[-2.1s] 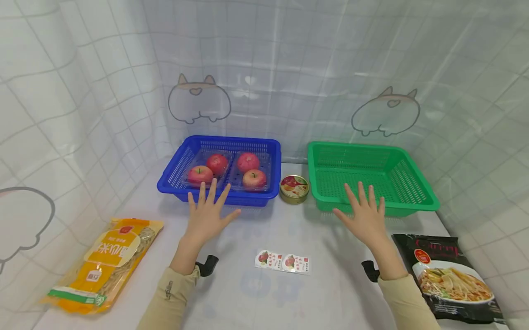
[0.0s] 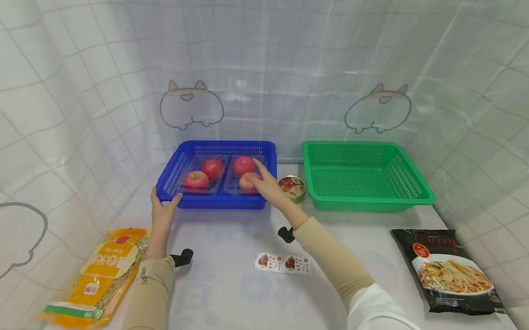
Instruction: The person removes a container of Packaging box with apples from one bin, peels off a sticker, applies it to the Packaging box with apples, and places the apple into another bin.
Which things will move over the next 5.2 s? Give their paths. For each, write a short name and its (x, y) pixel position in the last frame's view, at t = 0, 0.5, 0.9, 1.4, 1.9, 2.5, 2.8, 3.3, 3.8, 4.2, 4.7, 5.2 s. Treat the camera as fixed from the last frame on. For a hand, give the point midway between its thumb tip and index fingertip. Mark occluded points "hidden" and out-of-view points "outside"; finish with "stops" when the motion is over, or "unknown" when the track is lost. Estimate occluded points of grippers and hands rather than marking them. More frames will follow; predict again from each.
clear plastic box with two apples: (246, 173) (246, 173) (242, 174) (242, 173) (243, 173) (243, 171) (243, 167) (241, 162) (238, 156) (239, 155) (239, 158) (247, 163)
left hand: (155, 189) (155, 191) (155, 191) (156, 191) (156, 192) (156, 191) (155, 191) (154, 188) (204, 168) (211, 164) stops
right hand: (242, 166) (240, 165) (242, 167) (247, 171) (248, 170) (247, 167) (249, 166) (248, 162) (247, 157) (246, 156) (248, 160) (282, 150)

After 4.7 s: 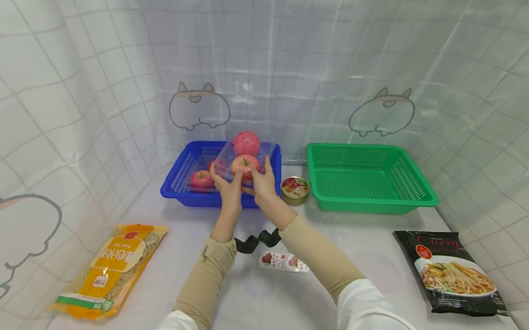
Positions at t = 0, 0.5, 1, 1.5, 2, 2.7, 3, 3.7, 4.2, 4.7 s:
clear plastic box with two apples: (246, 158) (253, 163) (264, 172) (276, 185) (295, 200) (301, 226) (299, 229) (296, 226) stops
left hand: (218, 165) (220, 165) (227, 169) (239, 175) (258, 187) (265, 213) (263, 216) (261, 213) (260, 214) (250, 218)
right hand: (254, 160) (287, 151) (291, 150) (298, 170) (319, 192) (325, 219) (322, 222) (316, 221) (314, 220) (324, 219)

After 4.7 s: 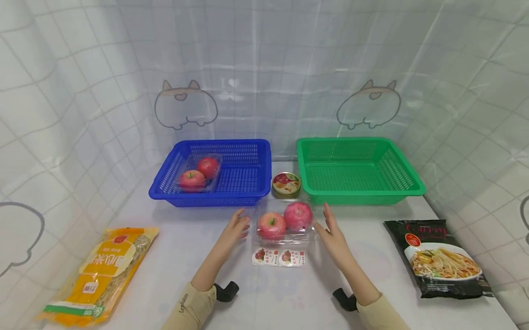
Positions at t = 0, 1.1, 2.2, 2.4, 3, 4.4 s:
white and red fruit sticker: (292, 258) hidden (281, 267) (281, 267) (279, 270) (286, 268)
white sticker backing strip: (279, 257) (276, 262) (271, 271) stops
left hand: (240, 215) (253, 269) (265, 273) stops
right hand: (314, 214) (278, 265) (272, 271) (271, 272) (269, 277) (278, 270)

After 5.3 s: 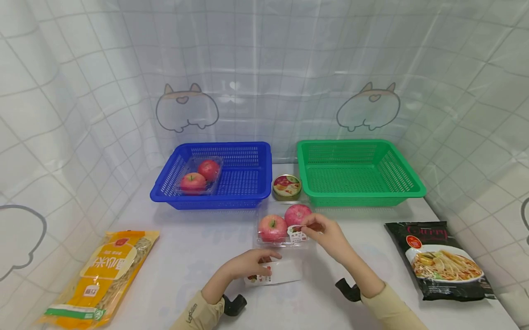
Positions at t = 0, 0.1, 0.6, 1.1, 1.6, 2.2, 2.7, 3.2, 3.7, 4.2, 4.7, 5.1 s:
white and red fruit sticker: (298, 233) (297, 228) (294, 219) (291, 219) stops
left hand: (270, 270) (271, 270) (269, 273) (275, 221) (277, 217) (276, 220) (277, 227) (277, 226) (275, 219) (271, 217) (256, 215) (258, 216)
right hand: (295, 230) (296, 225) (294, 216) (288, 215) (286, 215) (285, 214) (283, 216) (283, 218) (284, 218) (293, 215) (303, 212) (304, 215)

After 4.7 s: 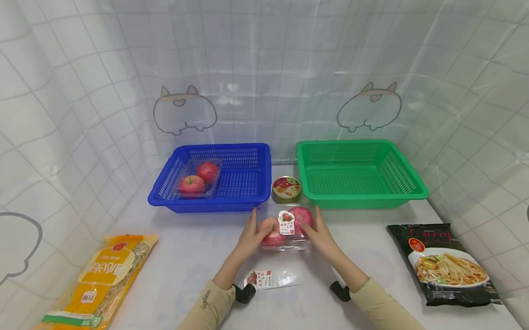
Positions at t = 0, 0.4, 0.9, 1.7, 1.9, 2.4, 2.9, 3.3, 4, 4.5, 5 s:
clear plastic box with two apples: (286, 227) (286, 228) (288, 228) (293, 228) (298, 230) (304, 241) (306, 240) (297, 220) (296, 195) (312, 185) (330, 177)
white and red fruit sticker: (286, 223) (287, 223) (289, 226) (299, 220) (304, 222) (308, 232) (310, 230) (298, 209) (299, 186) (316, 178) (335, 168)
left hand: (255, 218) (257, 219) (258, 220) (254, 211) (256, 211) (268, 222) (272, 226) (263, 214) (269, 197) (288, 187) (300, 179)
right hand: (303, 215) (303, 218) (307, 219) (311, 206) (312, 206) (309, 209) (308, 203) (319, 185) (309, 198) (326, 190) (347, 178)

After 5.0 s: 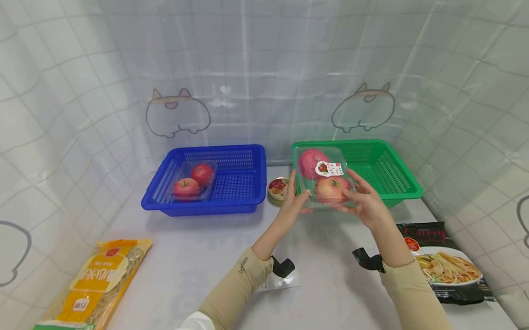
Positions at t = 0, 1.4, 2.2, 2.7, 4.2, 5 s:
clear plastic box with two apples: (324, 178) (365, 164) (368, 171) (369, 172) hidden (366, 172)
white and red fruit sticker: (329, 169) (369, 156) (369, 162) (371, 163) hidden (370, 167)
left hand: (295, 180) (299, 195) (300, 196) (300, 196) (297, 198) (277, 204)
right hand: (341, 179) (378, 162) (380, 166) (380, 167) unknown

